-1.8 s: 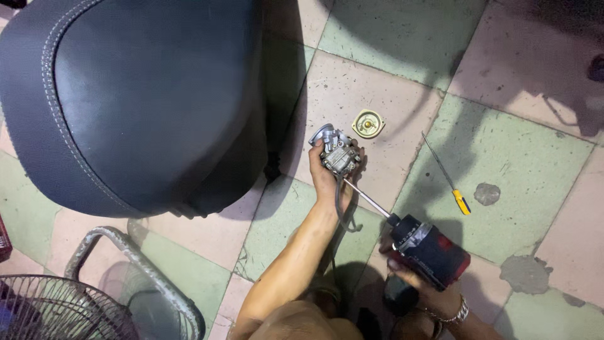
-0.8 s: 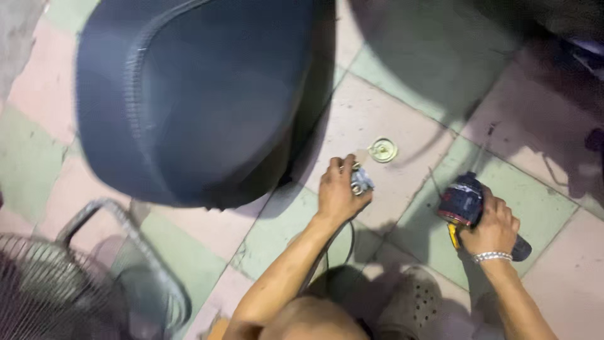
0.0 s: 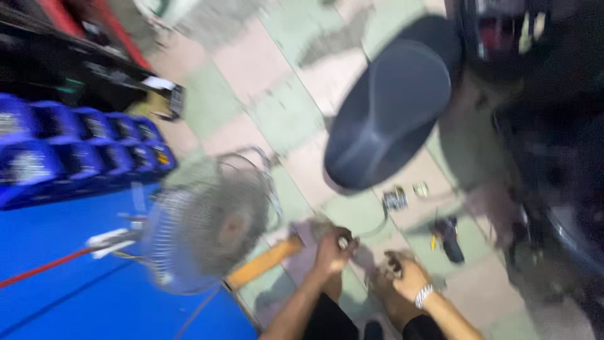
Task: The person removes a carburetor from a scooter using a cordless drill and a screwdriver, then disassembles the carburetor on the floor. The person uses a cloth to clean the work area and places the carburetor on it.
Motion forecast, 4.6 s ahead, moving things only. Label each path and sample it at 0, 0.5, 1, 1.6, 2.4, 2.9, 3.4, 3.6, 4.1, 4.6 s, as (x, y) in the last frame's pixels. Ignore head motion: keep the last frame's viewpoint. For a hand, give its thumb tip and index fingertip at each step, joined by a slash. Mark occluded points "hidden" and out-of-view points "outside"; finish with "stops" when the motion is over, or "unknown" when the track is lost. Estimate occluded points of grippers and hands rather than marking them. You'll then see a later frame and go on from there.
left hand: (357, 241)/(352, 236) (242, 149)/(238, 147) outside outside outside outside outside outside outside outside
right hand: (389, 274)/(388, 253) (313, 189)/(317, 162) outside outside outside outside outside outside outside outside

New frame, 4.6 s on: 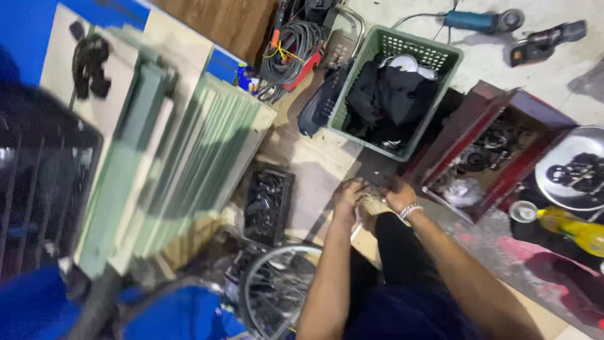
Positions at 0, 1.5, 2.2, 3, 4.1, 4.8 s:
black cloth: (392, 99) (460, 209) outside outside outside outside
left hand: (355, 182)/(358, 181) (428, 263)/(449, 257) outside outside unknown
right hand: (383, 191)/(389, 179) (451, 287)/(444, 262) outside outside outside outside

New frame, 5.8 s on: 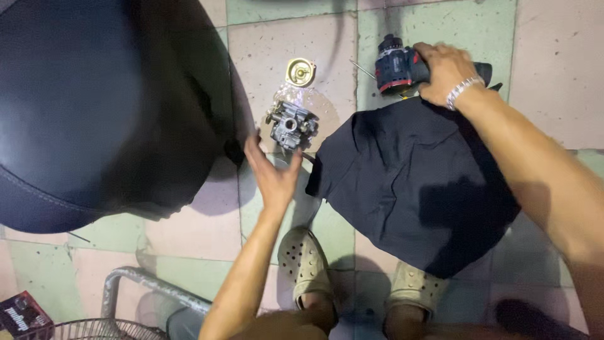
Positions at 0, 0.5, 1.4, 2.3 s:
metal carburetor with hose: (292, 125) (374, 173) (313, 162) (296, 106)
red and black cordless drill: (411, 68) (493, 144) (388, 173) (386, 157)
round brass carburetor cap: (300, 73) (300, 73) (300, 73) (305, 29)
left hand: (303, 151)/(258, 131) (373, 197)/(347, 148) (312, 186)/(294, 142) (283, 25)/(277, 14)
right hand: (426, 87)/(422, 44) (464, 173)/(486, 151) (361, 198)/(363, 173) (360, 187)/(361, 160)

